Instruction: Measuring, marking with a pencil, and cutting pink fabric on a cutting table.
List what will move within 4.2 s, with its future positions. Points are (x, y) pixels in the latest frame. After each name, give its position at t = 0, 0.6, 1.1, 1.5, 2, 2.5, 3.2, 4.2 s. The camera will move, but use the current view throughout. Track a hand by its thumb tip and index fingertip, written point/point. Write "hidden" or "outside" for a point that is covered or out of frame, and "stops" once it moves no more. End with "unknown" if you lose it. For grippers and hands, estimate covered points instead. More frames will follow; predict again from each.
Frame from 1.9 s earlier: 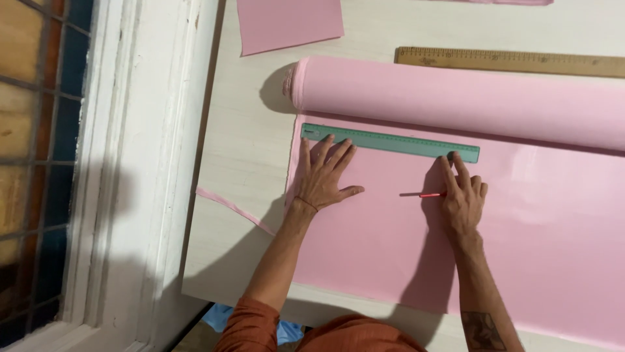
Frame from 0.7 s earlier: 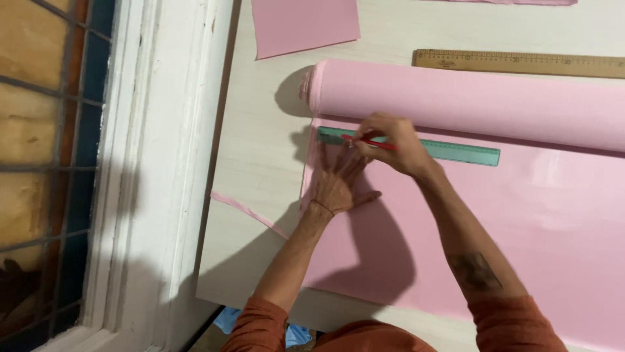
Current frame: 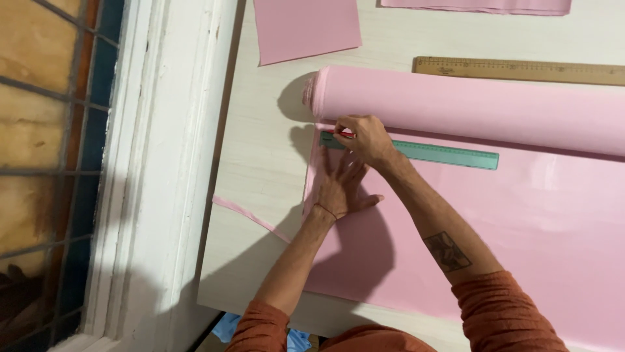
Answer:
green plastic ruler: (409, 151) (411, 154) (481, 173) (506, 166) (511, 162) (515, 162) stops
red pencil: (344, 134) (557, 180) outside (617, 251) (597, 210) (596, 213) (453, 142) (568, 156)
left hand: (381, 201)/(367, 157) (386, 203)/(375, 157) (454, 227)/(440, 175) (476, 215)/(465, 169) (480, 215)/(469, 166) (483, 215)/(472, 166) (483, 219)/(472, 165) (481, 220)/(470, 170)
right hand: (339, 135)/(340, 130) (541, 173)/(547, 169) outside (604, 245)/(603, 226) (575, 203)/(579, 185) (587, 201)/(594, 189) (451, 143)/(452, 138) (563, 160)/(566, 155)

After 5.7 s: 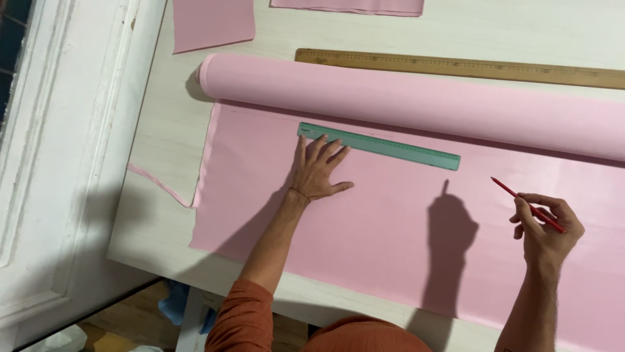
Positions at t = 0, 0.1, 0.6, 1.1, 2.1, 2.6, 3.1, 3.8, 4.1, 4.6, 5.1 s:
green plastic ruler: (379, 147) (378, 146) (375, 146) (376, 143) (377, 145) (378, 144) (381, 146) (435, 160) (436, 160) stops
red pencil: (528, 205) (514, 198) (443, 165) (444, 167) (319, 122) (354, 123) (416, 137) (534, 193) (541, 194) (551, 186) (499, 143)
left hand: (353, 187)/(347, 147) (352, 188)/(346, 148) (350, 189)/(343, 148) (351, 187)/(343, 146) (351, 187)/(341, 149) (354, 189)/(345, 145) (356, 189)/(350, 149) (410, 202)/(401, 161) (410, 204)/(401, 161) (414, 205)/(405, 162) (412, 208)/(397, 173)
right hand: (522, 198)/(525, 202) (506, 190)/(511, 193) (435, 160)/(440, 159) (436, 162)/(440, 161) (311, 124)/(314, 119) (349, 125)/(355, 119) (413, 139)/(417, 135) (524, 188)/(531, 185) (531, 188)/(537, 187) (539, 179)/(547, 178) (489, 138)/(496, 136)

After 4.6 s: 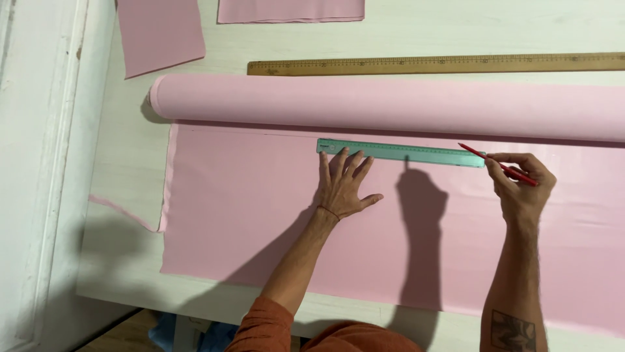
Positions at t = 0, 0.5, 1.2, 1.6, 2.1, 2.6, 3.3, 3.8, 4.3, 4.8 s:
green plastic ruler: (401, 153) (402, 150) (402, 150) (401, 151) (404, 148) (409, 175) (419, 248) (449, 218) (474, 173) (473, 173)
red pencil: (499, 164) (447, 130) (359, 131) (349, 133) (440, 134) (529, 208) (562, 324) outside outside outside
left hand: (382, 198)/(369, 158) (382, 201)/(364, 169) (384, 196)/(369, 154) (383, 197)/(368, 153) (386, 198)/(372, 155) (386, 212)/(375, 181) (392, 294)/(381, 255) (420, 256)/(411, 218) (448, 218)/(437, 177) (446, 220)/(434, 178)
right hand: (488, 160)/(494, 158) (438, 126)/(443, 124) (353, 135)/(355, 130) (345, 133)/(347, 129) (441, 137)/(440, 133) (521, 205)/(527, 202) (555, 310)/(560, 311) outside outside (618, 265)/(624, 269)

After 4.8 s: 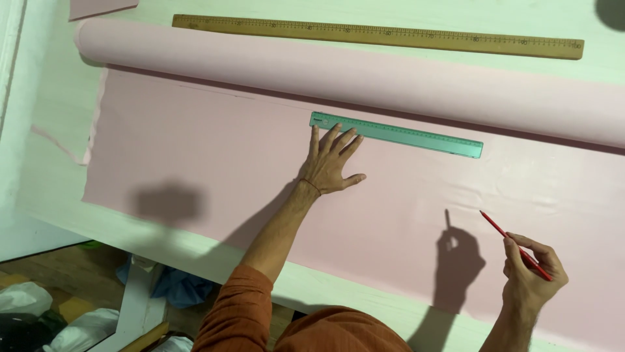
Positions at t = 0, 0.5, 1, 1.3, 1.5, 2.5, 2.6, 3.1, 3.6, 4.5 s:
red pencil: (517, 246) (500, 238) (493, 231) (495, 230) (495, 229) (485, 201) (484, 194) (463, 168) (348, 111) (479, 138)
right hand: (510, 238)/(515, 241) (495, 231)/(501, 232) (488, 223)/(494, 223) (491, 223)/(497, 223) (490, 221)/(495, 222) (479, 194)/(486, 193) (477, 188)/(484, 187) (456, 163)/(463, 159) (337, 113)/(341, 107) (470, 140)/(473, 135)

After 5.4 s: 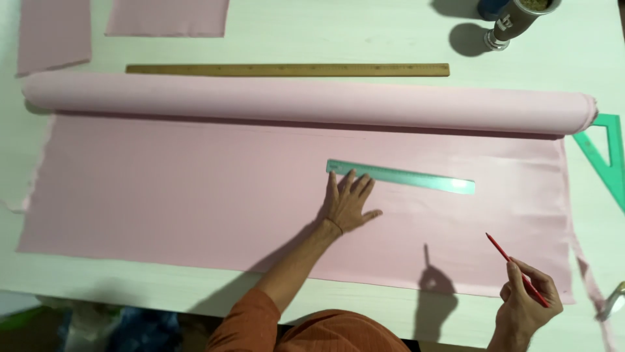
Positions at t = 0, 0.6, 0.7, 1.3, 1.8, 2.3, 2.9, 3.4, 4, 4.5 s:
green plastic ruler: (401, 177) (416, 145) (416, 145) (417, 146) (417, 146) (419, 145) (423, 143) (467, 161) (511, 152) (509, 151)
red pencil: (518, 270) (579, 227) (570, 224) (539, 222) (400, 137) (375, 131) (485, 137) outside outside outside
left hand: (380, 213)/(371, 178) (397, 188)/(385, 150) (398, 188)/(384, 151) (398, 190)/(386, 151) (397, 191)/(380, 158) (401, 189)/(385, 150) (404, 187)/(392, 149) (449, 198)/(436, 165) (492, 197)/(475, 156) (490, 198)/(475, 157)
right hand: (512, 264)/(517, 268) (571, 224)/(578, 227) (562, 220)/(570, 225) (533, 218)/(539, 221) (395, 138)/(396, 133) (368, 132)/(369, 129) (482, 139)/(485, 134) (617, 270)/(624, 277) outside outside

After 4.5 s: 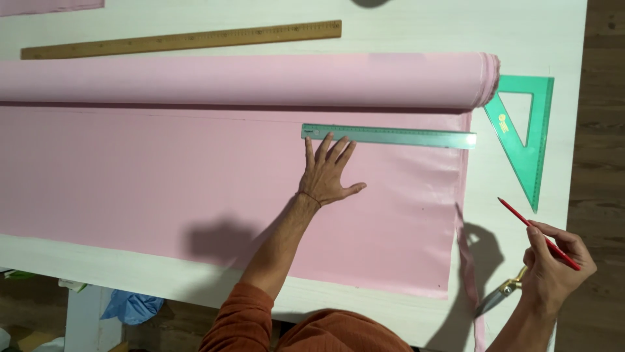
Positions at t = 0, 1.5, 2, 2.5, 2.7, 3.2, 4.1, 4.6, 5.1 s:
green plastic ruler: (389, 136) (393, 137) (393, 137) (393, 170) (372, 218) (263, 243) (243, 255) (327, 230) (394, 197)
red pencil: (539, 234) (359, 125) (405, 125) (615, 237) (589, 291) (461, 285) (281, 341) (367, 345) (473, 284)
left hand: (364, 188)/(352, 142) (364, 186)/(342, 161) (368, 187)/(356, 142) (368, 215)/(357, 173) (345, 259)/(335, 221) (249, 283)/(234, 254) (218, 292)/(211, 256) (299, 268)/(288, 233) (362, 239)/(350, 202)
right hand: (532, 227)/(536, 229) (351, 125)/(355, 120) (403, 128)/(404, 121) (610, 221)/(614, 227) (585, 277)/(583, 269) (458, 281)/(438, 293) (275, 345)/(277, 334) (359, 340)/(359, 329) (466, 305)/(466, 279)

